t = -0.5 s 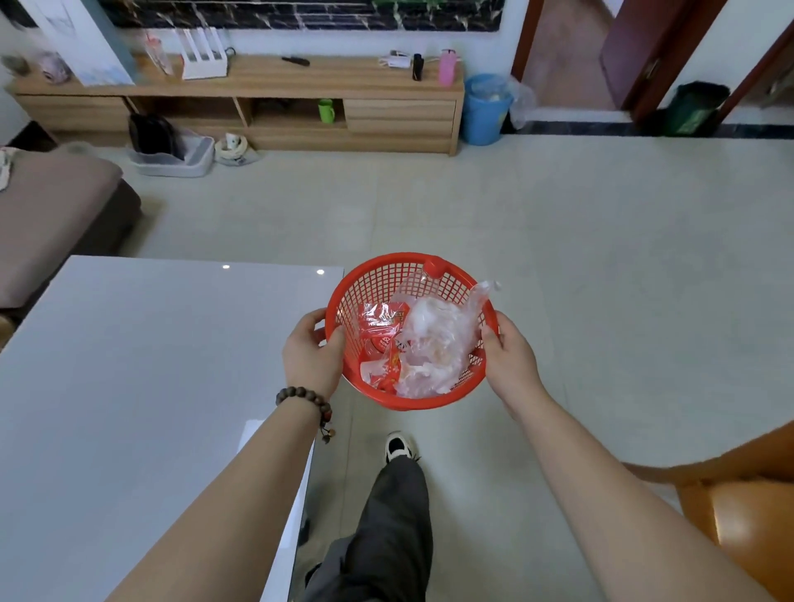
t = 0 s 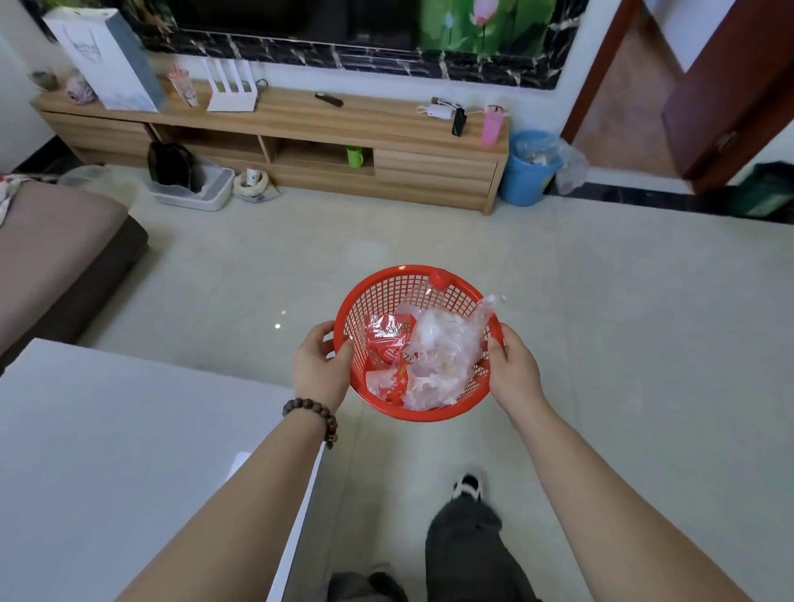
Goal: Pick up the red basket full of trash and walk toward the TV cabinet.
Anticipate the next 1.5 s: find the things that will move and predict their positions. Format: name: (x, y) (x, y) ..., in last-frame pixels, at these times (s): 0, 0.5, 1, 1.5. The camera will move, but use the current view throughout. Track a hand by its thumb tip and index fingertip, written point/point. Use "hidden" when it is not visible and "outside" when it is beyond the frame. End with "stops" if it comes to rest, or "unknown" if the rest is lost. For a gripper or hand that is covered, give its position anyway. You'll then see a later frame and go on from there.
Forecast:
red plastic basket of trash: (419, 343) (458, 179) (422, 127) (406, 146)
left hand: (349, 336)/(342, 323) (410, 175)/(404, 170) (386, 122)/(379, 124) (384, 146)/(382, 149)
right hand: (492, 336)/(482, 322) (505, 168)/(497, 168) (456, 116)/(454, 118) (419, 133)/(425, 144)

